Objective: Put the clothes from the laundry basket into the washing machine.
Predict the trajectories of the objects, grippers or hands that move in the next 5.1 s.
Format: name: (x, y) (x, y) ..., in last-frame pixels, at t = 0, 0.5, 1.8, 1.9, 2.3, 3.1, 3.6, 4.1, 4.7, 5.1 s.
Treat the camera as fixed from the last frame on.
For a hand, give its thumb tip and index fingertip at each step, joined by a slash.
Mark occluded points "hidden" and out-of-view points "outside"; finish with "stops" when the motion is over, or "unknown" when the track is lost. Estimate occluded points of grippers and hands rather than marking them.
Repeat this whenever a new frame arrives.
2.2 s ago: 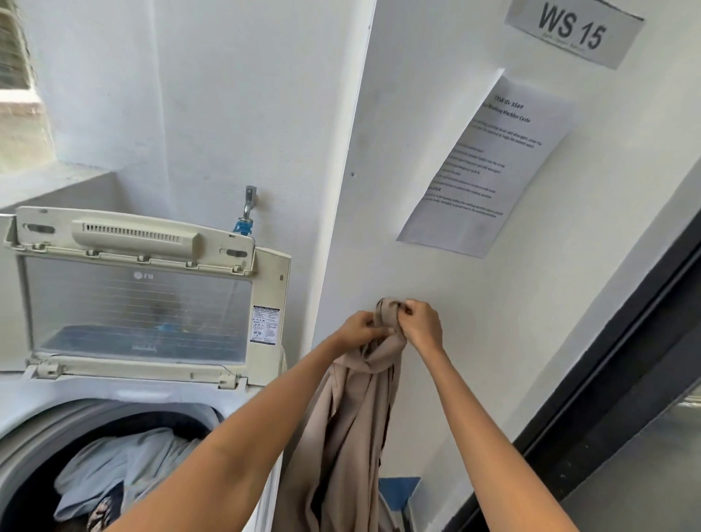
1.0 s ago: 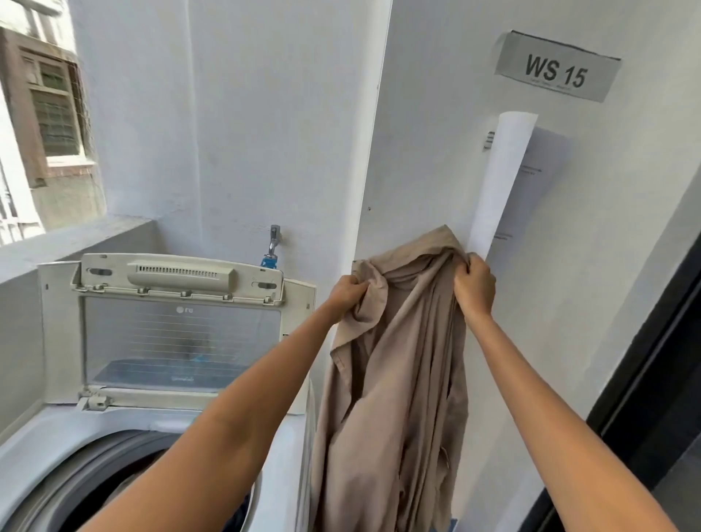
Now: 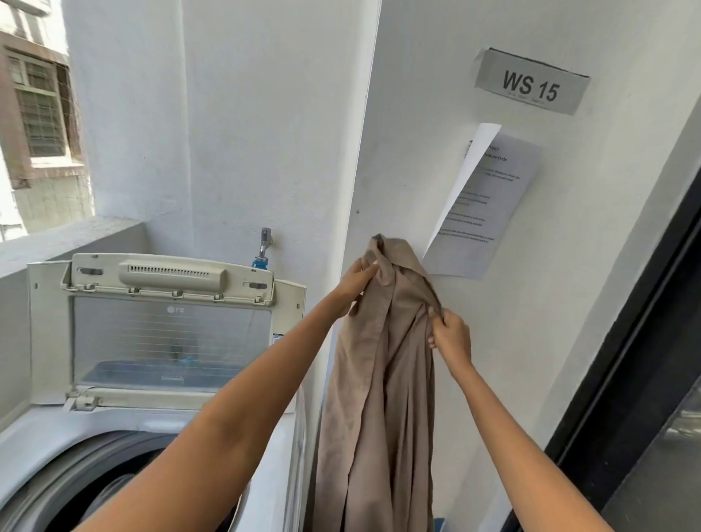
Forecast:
large taupe bedsheet: (381, 389) (366, 419) (263, 390) (243, 403) (233, 436) (241, 413) (210, 377) (177, 458) (173, 479) (156, 469)
left hand: (378, 261)/(380, 262) (393, 301)/(374, 301) (115, 394)/(114, 416) (89, 421)/(83, 450) (157, 376)/(155, 369) (183, 309)/(189, 308) (105, 297)/(116, 306) (67, 376)/(89, 365) (140, 360)/(140, 370) (94, 312)/(73, 329)
right hand: (431, 309)/(429, 328) (390, 351)/(404, 318) (251, 274)/(243, 271) (236, 302)/(227, 295) (189, 335)/(189, 334) (283, 328)/(291, 341) (152, 204)/(158, 223) (147, 346)/(159, 342) (195, 397)/(203, 399) (250, 347)/(245, 358)

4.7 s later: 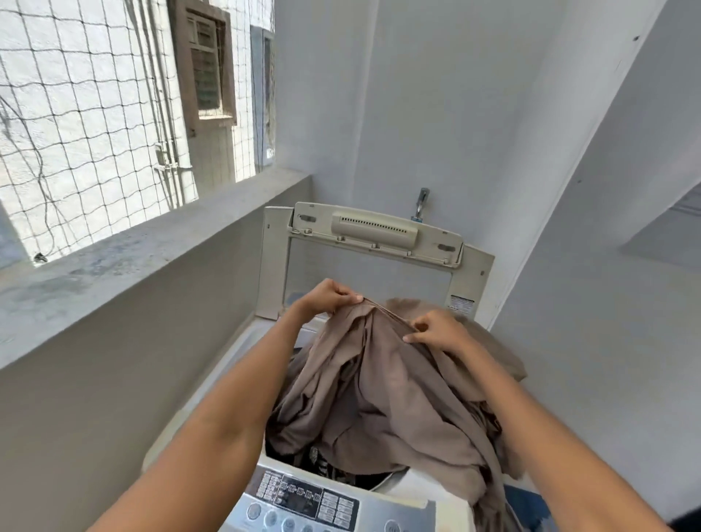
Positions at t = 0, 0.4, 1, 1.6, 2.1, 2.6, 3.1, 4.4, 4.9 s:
large taupe bedsheet: (389, 400) (379, 389) (374, 390) (383, 375) (360, 382) (392, 339) (384, 363) (389, 323) (379, 345)
left hand: (360, 300)/(357, 308) (334, 255)/(325, 267) (352, 250)/(361, 247) (355, 255)/(345, 241) (306, 208)/(317, 206) (333, 254)/(333, 247) (300, 304)/(297, 299) (352, 162)/(346, 152) (362, 190)/(359, 201)
right hand: (403, 339)/(409, 342) (449, 306)/(442, 314) (377, 307)/(387, 284) (392, 200)/(382, 188) (386, 328)/(394, 315) (450, 150)/(432, 142) (401, 208)/(392, 202) (406, 104)/(396, 112) (410, 268)/(404, 279)

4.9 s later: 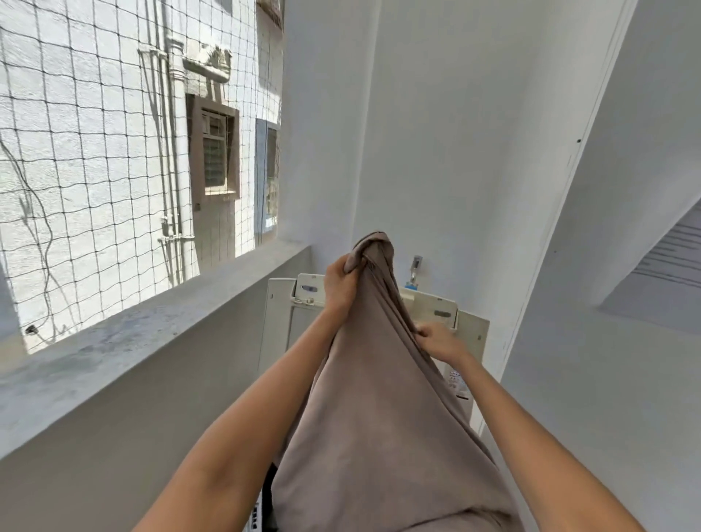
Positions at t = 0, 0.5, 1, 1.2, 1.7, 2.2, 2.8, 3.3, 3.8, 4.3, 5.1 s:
large taupe bedsheet: (383, 417) (398, 353) (386, 408) (388, 416) (389, 410) (386, 405) (393, 406) (396, 383) (378, 403) (392, 419) (424, 384)
left hand: (361, 264)/(359, 274) (345, 264)/(333, 261) (375, 274)/(371, 275) (359, 274)/(366, 281) (343, 277)/(342, 279) (368, 251)/(366, 257) (343, 287)/(322, 283) (361, 226)/(359, 227) (335, 242)/(333, 252) (398, 304)/(384, 274) (403, 227)/(387, 219)
right hand: (409, 335)/(404, 346) (432, 135)/(418, 142) (384, 248)/(378, 250) (387, 282)/(385, 276) (437, 302)/(430, 307) (364, 218)/(364, 225) (449, 281)/(440, 287) (391, 192)/(382, 197) (401, 328)/(398, 330) (390, 284)/(390, 288) (425, 182)/(424, 199)

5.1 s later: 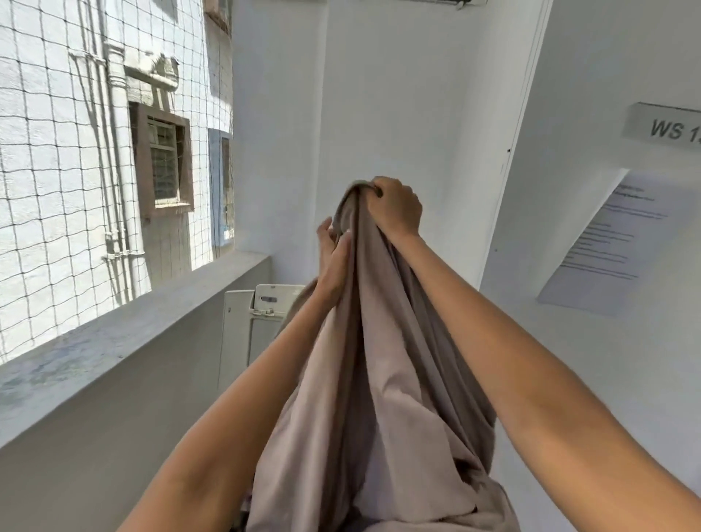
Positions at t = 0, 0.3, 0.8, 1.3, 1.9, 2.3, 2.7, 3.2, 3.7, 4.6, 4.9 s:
large taupe bedsheet: (383, 384) (372, 407) (373, 397) (351, 393) (347, 385) (338, 400) (330, 407) (348, 412) (342, 425) (328, 421) (329, 418)
left hand: (355, 233)/(341, 226) (339, 261)/(341, 266) (331, 265)/(299, 254) (312, 259)/(319, 266) (292, 289)/(273, 294) (324, 252)/(318, 253) (297, 273)/(281, 256) (328, 276)/(327, 260) (293, 307)/(283, 274) (291, 304)/(266, 287) (331, 276)/(324, 270)
right hand: (373, 190)/(373, 206) (359, 264)/(366, 270) (413, 262)/(414, 273) (340, 257)/(347, 243) (373, 216)/(365, 218) (311, 217)/(315, 216) (352, 334)/(356, 335) (339, 270)/(337, 264) (385, 317)/(389, 326) (370, 310)/(362, 313) (322, 248)/(321, 233)

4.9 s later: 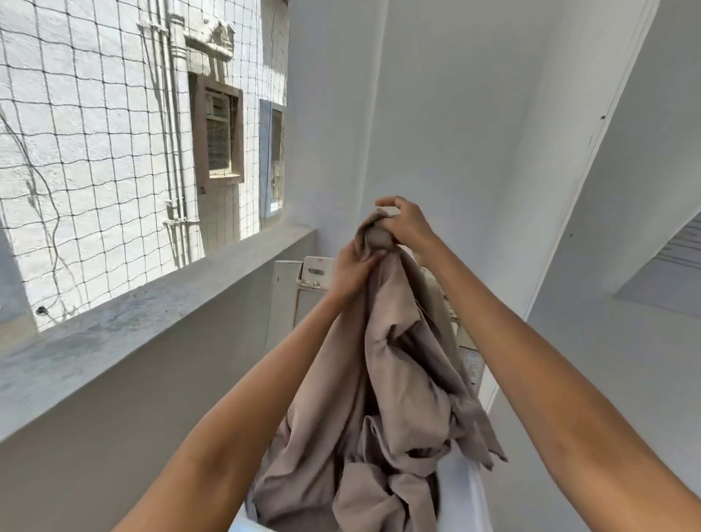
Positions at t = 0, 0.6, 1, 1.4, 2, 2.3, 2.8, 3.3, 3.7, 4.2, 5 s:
large taupe bedsheet: (372, 395) (350, 382) (352, 396) (351, 425) (362, 439) (371, 421) (363, 429) (348, 435) (345, 412) (339, 400) (343, 427)
left hand: (384, 252)/(375, 245) (324, 244)/(316, 244) (343, 278)/(336, 264) (335, 292)/(325, 290) (392, 349)/(378, 334) (367, 318)/(361, 312) (344, 349)/(324, 337) (338, 323)/(318, 319) (343, 289)/(326, 284) (349, 271)/(336, 268) (344, 312)/(329, 310)
right hand: (376, 222)/(376, 206) (399, 249)/(383, 242) (365, 277)/(370, 261) (385, 372)/(394, 371) (386, 321)/(382, 307) (406, 461)/(420, 419) (422, 362)/(416, 367) (403, 462)/(409, 452) (395, 434)/(434, 392) (396, 346)/(392, 344) (396, 385)/(428, 356)

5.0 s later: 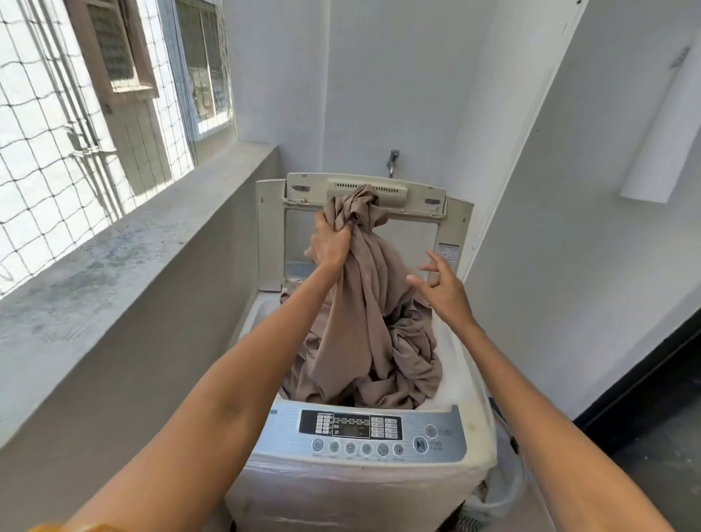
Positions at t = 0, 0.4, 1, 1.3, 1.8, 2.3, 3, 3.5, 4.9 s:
large taupe bedsheet: (361, 318) (366, 328) (349, 345) (350, 362) (352, 365) (355, 359) (350, 371) (343, 399) (376, 373)
left hand: (350, 221)/(333, 221) (381, 301)/(354, 264) (322, 335)/(315, 293) (314, 391)/(323, 356) (335, 340)/(319, 332) (335, 330)/(321, 313) (343, 348)/(330, 330) (321, 375)/(304, 368) (517, 406)/(519, 410)
right hand: (407, 276)/(428, 250) (396, 262)/(406, 257) (371, 342)/(380, 291) (359, 409)/(360, 368) (369, 332)/(377, 340) (403, 306)/(406, 304) (353, 383)/(347, 339) (324, 403)/(318, 371) (536, 415)/(530, 412)

